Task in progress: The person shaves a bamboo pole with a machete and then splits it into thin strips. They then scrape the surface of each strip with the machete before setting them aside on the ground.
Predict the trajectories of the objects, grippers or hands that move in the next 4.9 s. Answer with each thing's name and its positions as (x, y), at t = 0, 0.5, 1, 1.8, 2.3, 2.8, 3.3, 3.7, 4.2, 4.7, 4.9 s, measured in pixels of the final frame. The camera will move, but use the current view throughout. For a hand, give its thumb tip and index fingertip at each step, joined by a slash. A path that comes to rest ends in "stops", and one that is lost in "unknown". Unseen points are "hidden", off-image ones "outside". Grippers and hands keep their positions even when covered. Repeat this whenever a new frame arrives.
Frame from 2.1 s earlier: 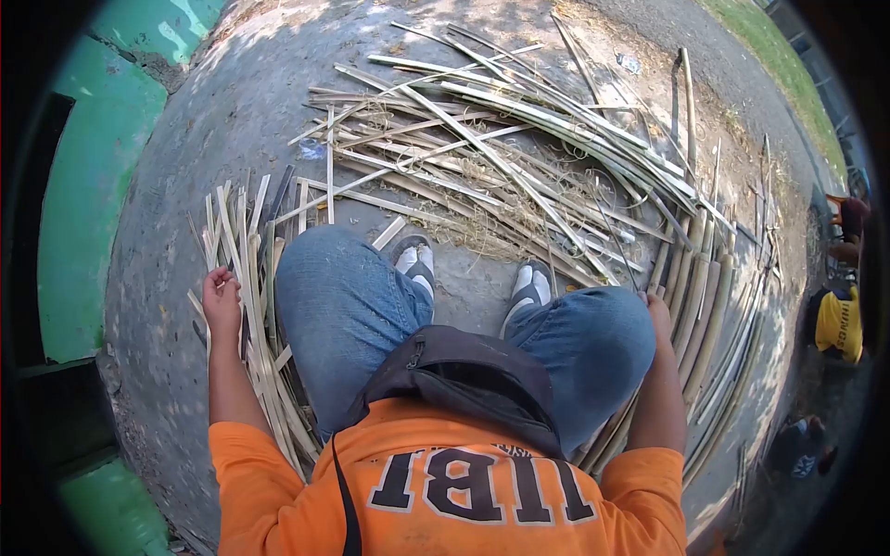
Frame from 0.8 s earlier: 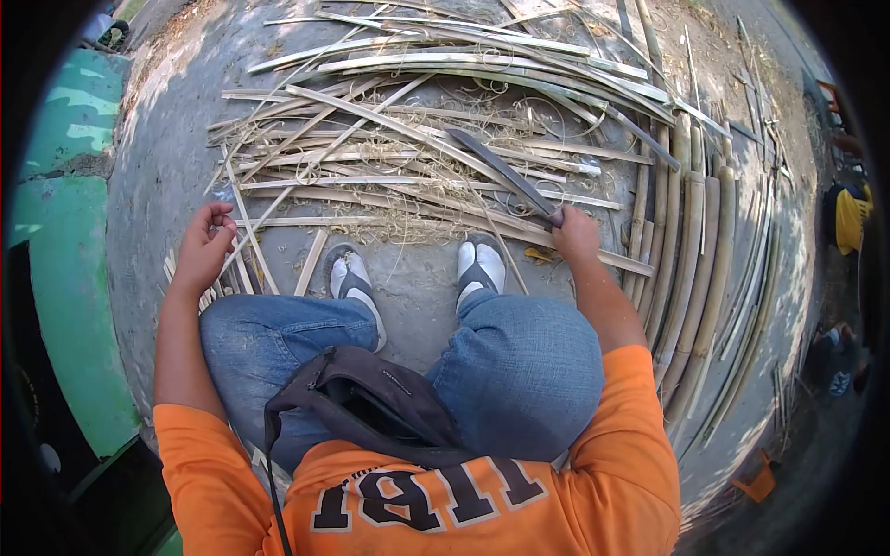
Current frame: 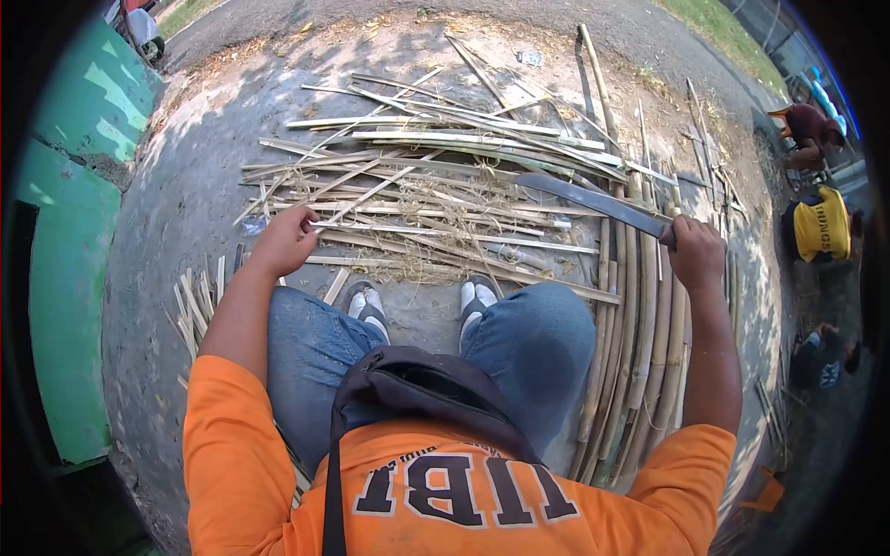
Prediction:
machete: (601, 204) (656, 169) (580, 155) (588, 122) (431, 91) (199, 244) (214, 268) (228, 260) (231, 288) (229, 272) (235, 269)
long flat bamboo strip: (494, 203) (503, 153) (407, 169) (334, 178) (319, 189) (288, 215) (292, 227) (277, 219) (262, 225) (267, 238) (267, 235)
left hand: (311, 235)/(312, 222) (309, 226)/(307, 210) (300, 218)/(278, 162) (228, 264)/(229, 273) (264, 320)/(252, 327) (272, 350)/(253, 356) (273, 345)/(256, 349) (239, 337)/(249, 347) (236, 345)/(246, 349) (245, 339)/(251, 341) (245, 336)/(251, 338)
right hand: (676, 234)/(680, 232) (767, 200)/(774, 196) (737, 169)/(744, 163) (694, 196)/(698, 172) (540, 214)/(569, 210) (326, 244)/(336, 233) (332, 241)/(340, 236) (350, 233)/(358, 226) (344, 241)/(351, 232) (348, 237)/(356, 232) (351, 235)/(358, 229)

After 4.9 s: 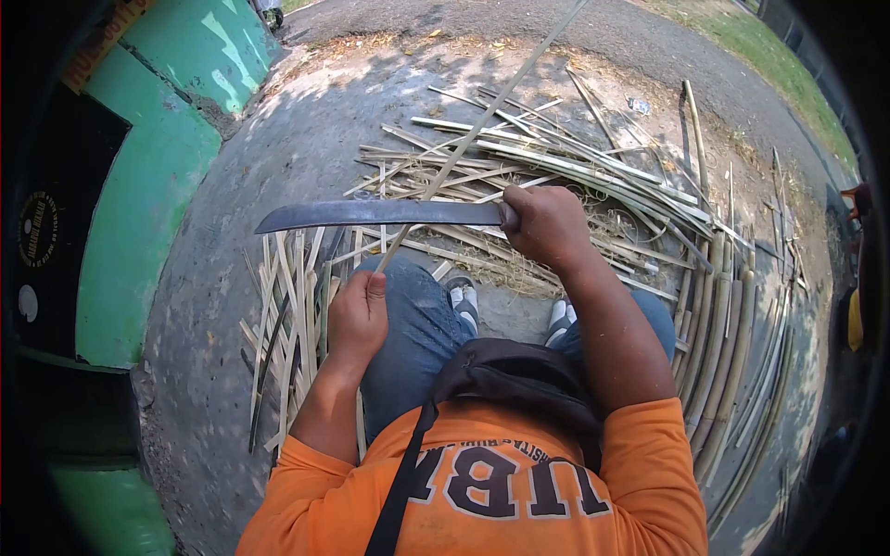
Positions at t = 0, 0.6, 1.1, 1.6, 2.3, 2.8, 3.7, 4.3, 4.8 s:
machete: (387, 211) (368, 217) (381, 212) (385, 209) (445, 114) (399, 227) (392, 228) (363, 278) (367, 280)
long flat bamboo strip: (430, 190) (424, 189) (430, 191) (425, 191) (348, 203) (399, 246) (398, 251) (399, 257) (401, 258)
left hand: (381, 273)/(377, 281) (381, 272)/(384, 266) (381, 273)/(383, 271) (381, 277)/(382, 281) (337, 299)/(347, 313) (358, 361)/(364, 373) (362, 373)/(360, 392) stops
right hand: (507, 212)/(514, 209) (492, 216)/(500, 213) (502, 208)/(508, 208) (508, 211)/(514, 211) (525, 195)/(537, 191) (508, 234)/(510, 231) (494, 235)/(500, 234) (470, 261)/(475, 259) (468, 257)/(474, 255)

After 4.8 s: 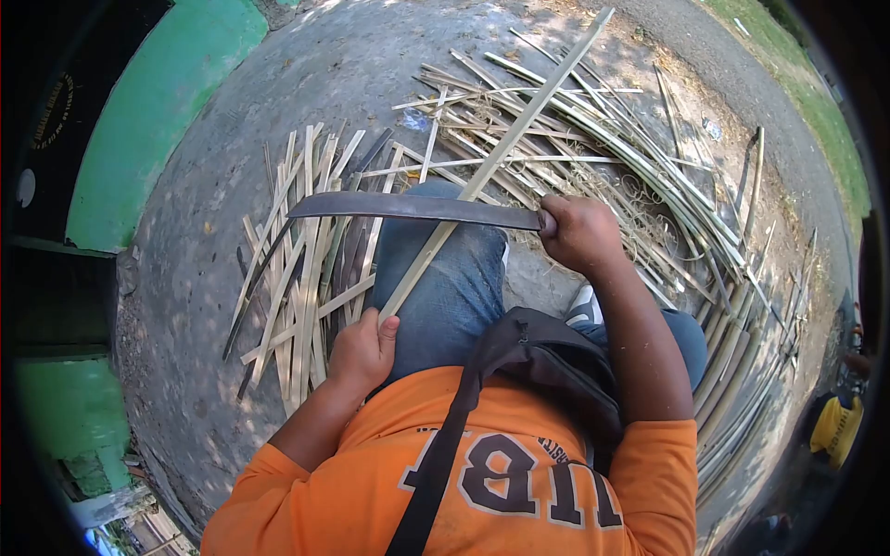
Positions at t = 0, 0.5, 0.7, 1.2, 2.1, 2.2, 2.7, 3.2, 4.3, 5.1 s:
machete: (421, 207) (451, 168) (421, 188) (415, 204) (412, 212) (438, 175) (450, 170) (454, 157) (426, 179) (476, 141)
right hand: (546, 218)/(552, 217) (563, 204)/(567, 205) (549, 212)/(554, 212) (545, 215)/(552, 216) (544, 213)/(551, 214) (560, 201)/(563, 202) (568, 203)/(571, 204) (571, 196)/(575, 197) (552, 208)/(557, 208) (578, 187)/(583, 186)

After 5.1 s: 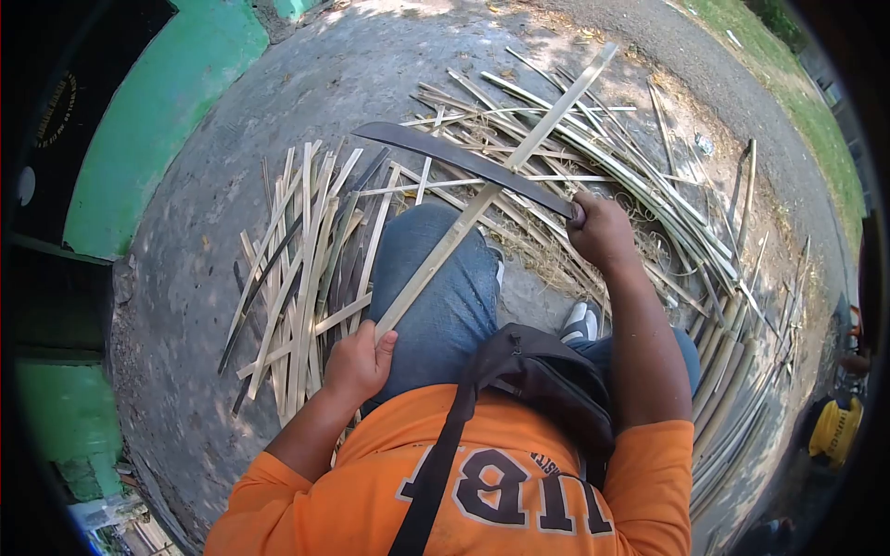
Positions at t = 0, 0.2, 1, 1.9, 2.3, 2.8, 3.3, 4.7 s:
machete: (473, 164) (435, 170) (486, 147) (425, 232) (435, 191) (431, 191) (477, 125) (495, 134)
long flat bamboo strip: (476, 208) (477, 203) (482, 208) (486, 200) (488, 196) (490, 198) (483, 192) (493, 193)
left hand: (394, 331)/(375, 343) (396, 332)/(377, 343) (394, 327)/(374, 337) (386, 314)/(378, 334) stops
right hand: (572, 209)/(577, 208) (553, 222)/(558, 223) (575, 210)/(579, 216) (551, 233)/(558, 234) (557, 225)/(560, 224) (557, 227)/(557, 222) (564, 215)/(570, 215) (584, 204)/(586, 204)

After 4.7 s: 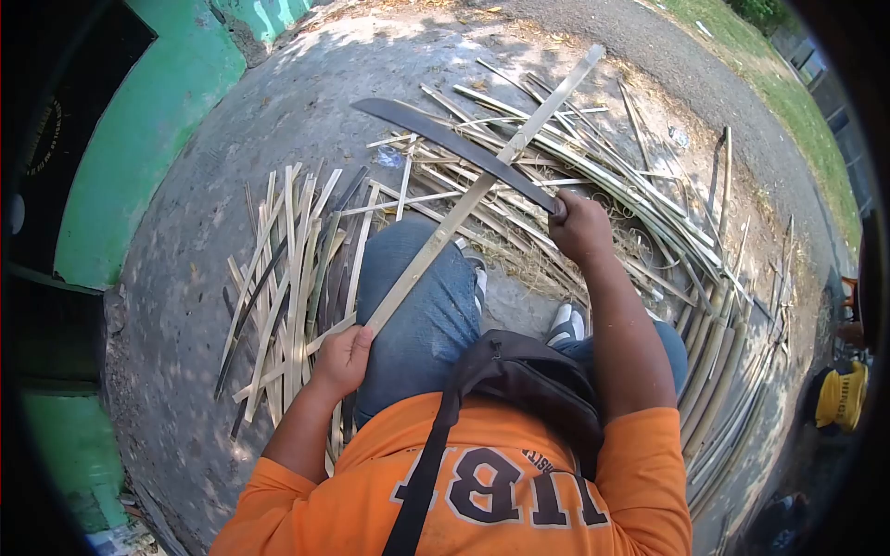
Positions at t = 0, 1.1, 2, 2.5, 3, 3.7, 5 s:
machete: (464, 147) (426, 211) (505, 106) (524, 114) (503, 108) (609, 97) (676, 132)
long flat bamboo strip: (466, 204) (476, 196) (476, 196) (472, 203) (479, 214) (487, 251) (370, 152)
left hand: (368, 328)/(362, 348) (364, 326)/(365, 348) (364, 323)/(362, 348) (363, 322)/(361, 345) (380, 325)/(350, 299) (460, 271)/(448, 251) (346, 283)/(355, 301)
right hand: (556, 207)/(558, 208) (542, 215)/(547, 216) (568, 196)/(573, 199) (584, 195)/(591, 198) (566, 198)/(570, 200) (611, 183)/(618, 190) (662, 186)/(677, 191)

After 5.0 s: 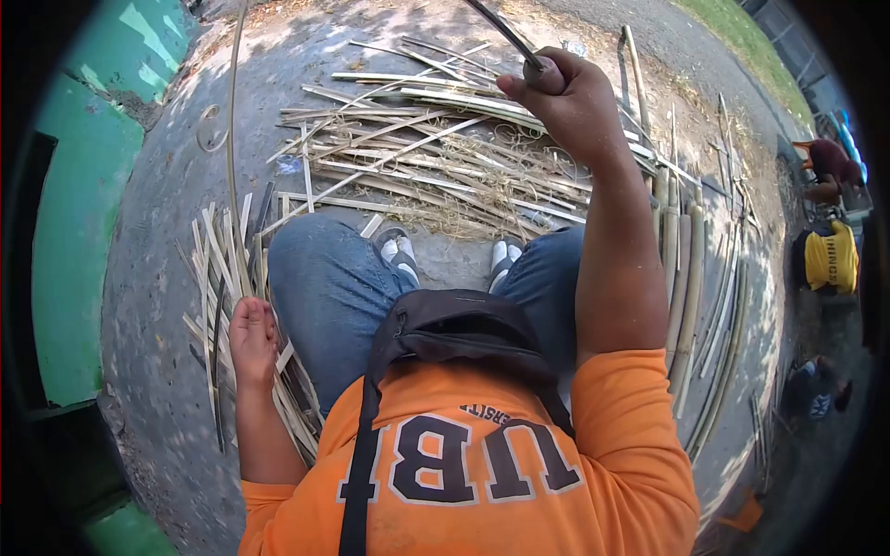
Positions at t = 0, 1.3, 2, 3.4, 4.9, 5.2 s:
machete: (498, 25) (303, 139) (301, 164) (321, 113) (320, 119) (318, 138)
long flat bamboo strip: (232, 174) (319, 168) (341, 186) (330, 193) (327, 194) (321, 181)
left hand: (251, 296)/(267, 309) (305, 277)/(305, 290) (318, 276)/(310, 287) (307, 291)/(299, 297) (314, 292)/(309, 304) (317, 294)/(314, 298)
right hand: (499, 83)/(527, 83) (436, 144)/(444, 141) (419, 158)/(429, 159) (444, 130)/(452, 132) (437, 141)/(445, 140) (443, 147)/(448, 143)

